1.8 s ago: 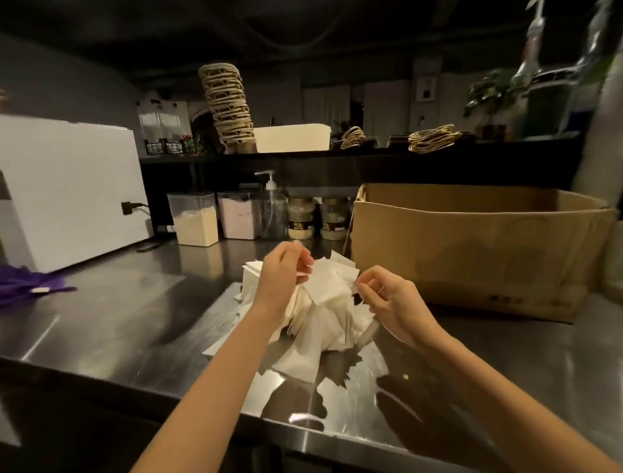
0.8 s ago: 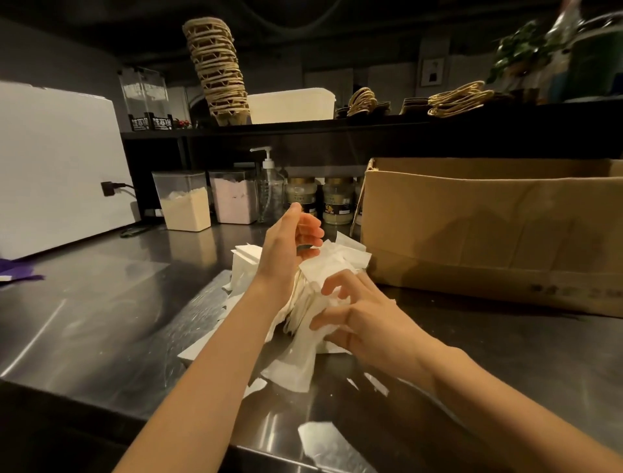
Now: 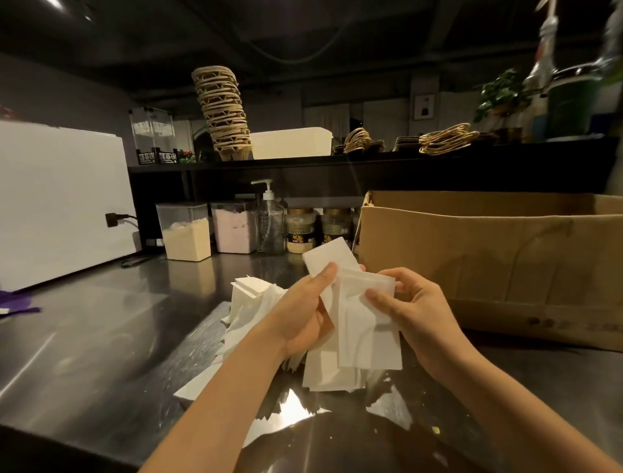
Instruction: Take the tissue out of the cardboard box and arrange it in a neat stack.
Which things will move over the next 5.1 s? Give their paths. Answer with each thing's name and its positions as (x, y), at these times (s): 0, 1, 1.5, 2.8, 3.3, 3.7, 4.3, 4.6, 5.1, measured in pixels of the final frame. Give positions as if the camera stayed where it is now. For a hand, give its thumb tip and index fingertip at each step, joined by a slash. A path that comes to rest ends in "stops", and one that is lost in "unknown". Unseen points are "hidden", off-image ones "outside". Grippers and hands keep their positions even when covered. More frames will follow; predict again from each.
stack of white tissues: (331, 278) (370, 316) (364, 318) (298, 263) (302, 266) (304, 266) (304, 267) (303, 268) (324, 282)
white folded tissue: hidden hidden hidden (328, 357) (328, 357) (328, 357) (325, 358) (331, 345) (378, 283)
left hand: (333, 263)/(358, 269) (366, 292)/(378, 286) (374, 304)/(385, 296) (298, 250)/(303, 246) (302, 251)/(311, 248) (304, 251)/(313, 247) (305, 251)/(312, 247) (304, 250)/(311, 249) (326, 262)/(332, 264)
right hand: (365, 289)/(367, 280) (388, 273)/(384, 270) (375, 285)/(376, 288) (351, 352)/(330, 315) (347, 368)/(321, 346) (348, 363)/(327, 351) (337, 367)/(320, 350) (342, 335)/(332, 331) (383, 270)/(374, 273)

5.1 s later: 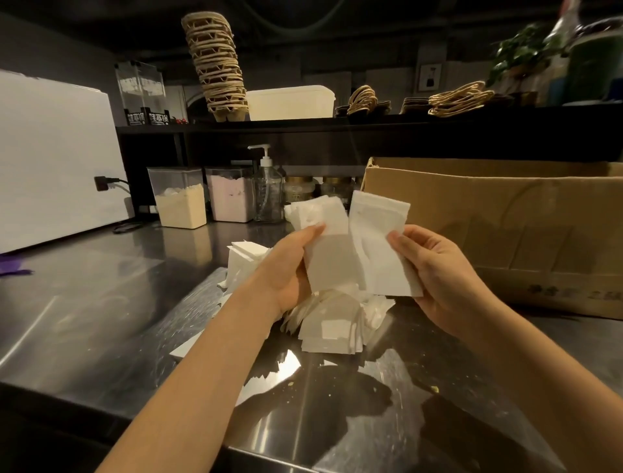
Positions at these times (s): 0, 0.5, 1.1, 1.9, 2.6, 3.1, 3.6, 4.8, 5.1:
stack of white tissues: (325, 244) (357, 269) (350, 264) (318, 231) (319, 233) (301, 227) (328, 246) (338, 254) (308, 229)
white folded tissue: (383, 244) (365, 269) hidden hidden hidden hidden hidden hidden hidden
white folded tissue: hidden hidden hidden (328, 326) (325, 320) (359, 265) (385, 238) hidden hidden
left hand: (328, 223)/(333, 225) (357, 235)/(375, 245) (358, 255)/(361, 242) (323, 221)/(320, 211) (325, 222)/(324, 212) (312, 215)/(317, 209) (339, 237)/(342, 221) (348, 239)/(348, 234) (314, 216)/(312, 214)
right hand: (389, 230)/(379, 235) (375, 249)/(379, 258) (380, 245)/(375, 250) (350, 326)/(334, 303) (336, 312)/(321, 302) (373, 243)/(362, 246) (395, 222)/(387, 231) (381, 245)/(384, 235) (360, 307)/(345, 275)

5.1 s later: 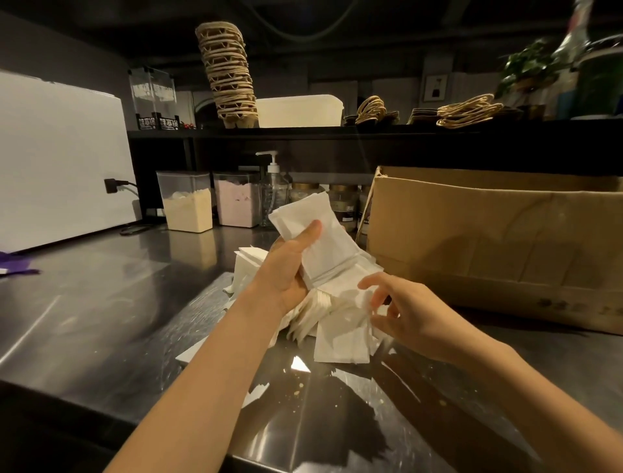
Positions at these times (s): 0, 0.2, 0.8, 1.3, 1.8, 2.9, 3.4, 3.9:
stack of white tissues: (316, 237) (312, 236) (309, 237) (304, 235) (306, 235) (308, 236) (308, 240) (344, 272)
white folded tissue: (349, 283) (349, 283) (352, 287) (378, 265) (358, 310) (343, 323) (392, 253) (379, 274)
left hand: (323, 224)/(321, 222) (317, 222)/(316, 221) (313, 221)/(310, 222) (308, 219)/(302, 220) (309, 219)/(305, 220) (312, 220)/(308, 220) (312, 228)/(309, 224) (351, 244)/(369, 252)
right hand: (367, 316)/(352, 284) (365, 317)/(353, 275) (352, 309)/(351, 263) (384, 270)/(392, 282) (353, 328)/(340, 309) (341, 337)/(325, 312) (394, 251)/(396, 240) (373, 270)/(374, 263)

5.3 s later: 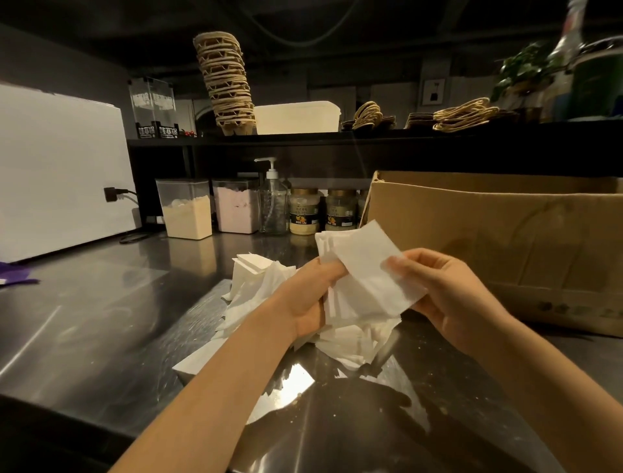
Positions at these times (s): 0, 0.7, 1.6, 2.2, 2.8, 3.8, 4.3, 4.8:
stack of white tissues: (347, 279) (361, 280) (307, 245) (306, 248) (316, 250) (308, 248) stops
white folded tissue: (376, 269) (382, 284) hidden hidden hidden hidden hidden hidden
creased white tissue: hidden hidden hidden hidden (364, 278) (360, 283) (361, 290) (393, 262)
left hand: (362, 260)/(370, 255) (353, 252)/(372, 256) (312, 234)/(312, 229) (311, 235)/(309, 230) (321, 238)/(321, 231) (313, 235)/(312, 229) stops
right hand: (388, 261)/(385, 268) (389, 265)/(386, 276) (384, 285)/(375, 275) (365, 314)/(354, 299) (357, 302)/(354, 269) (354, 298)/(350, 290) (369, 292)/(354, 279) (401, 241)/(394, 233)

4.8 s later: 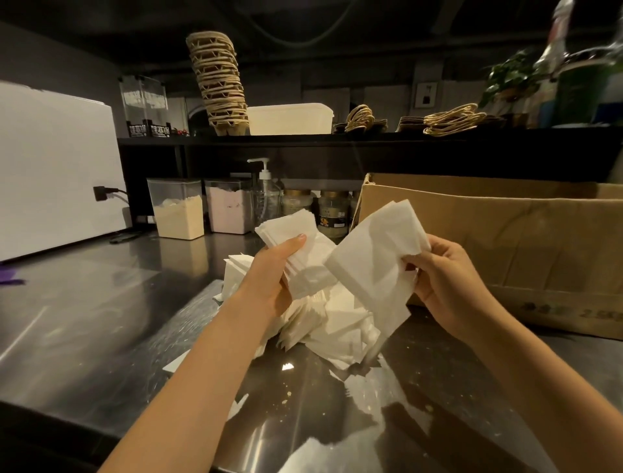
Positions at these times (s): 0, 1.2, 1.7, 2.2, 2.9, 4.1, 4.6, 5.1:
stack of white tissues: (300, 251) (357, 296) (328, 272) (344, 291) (343, 295) (349, 295) stops
creased white tissue: (382, 263) (410, 335) (386, 260) (393, 248) (368, 268) (384, 271) (375, 270) (379, 282)
left hand: (309, 237)/(305, 233) (369, 282)/(376, 273) (335, 258)/(339, 259) (358, 279)/(361, 269) (353, 280)/(358, 266) (358, 282)/(360, 271) (360, 282)/(360, 268) (364, 282)/(370, 271)
right hand: (390, 243)/(382, 235) (369, 266)/(362, 267) (419, 240)/(408, 211) (430, 223)/(420, 196) (363, 277)/(364, 245) (380, 256)/(373, 252) (377, 268)/(372, 247) (374, 258)/(374, 264)

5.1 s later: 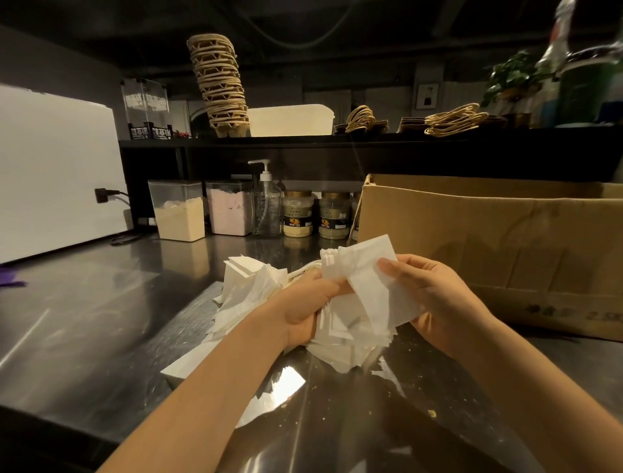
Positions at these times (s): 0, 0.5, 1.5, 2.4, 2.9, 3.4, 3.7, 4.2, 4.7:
stack of white tissues: (349, 300) (363, 293) (297, 249) (302, 248) (305, 250) stops
creased white tissue: (380, 284) (368, 291) hidden hidden hidden hidden hidden hidden hidden
left hand: (365, 284)/(371, 272) (347, 249)/(375, 267) (297, 237)/(296, 234) (300, 235)/(297, 231) (304, 237)/(302, 235) (306, 238)/(306, 236) stops
right hand: (375, 259)/(374, 265) (376, 268)/(371, 275) (341, 327)/(330, 302) (349, 319)/(339, 311) (317, 349)/(312, 315) (328, 350)/(300, 309) (326, 334)/(299, 305) (311, 335)/(287, 311) (315, 331)/(308, 323)

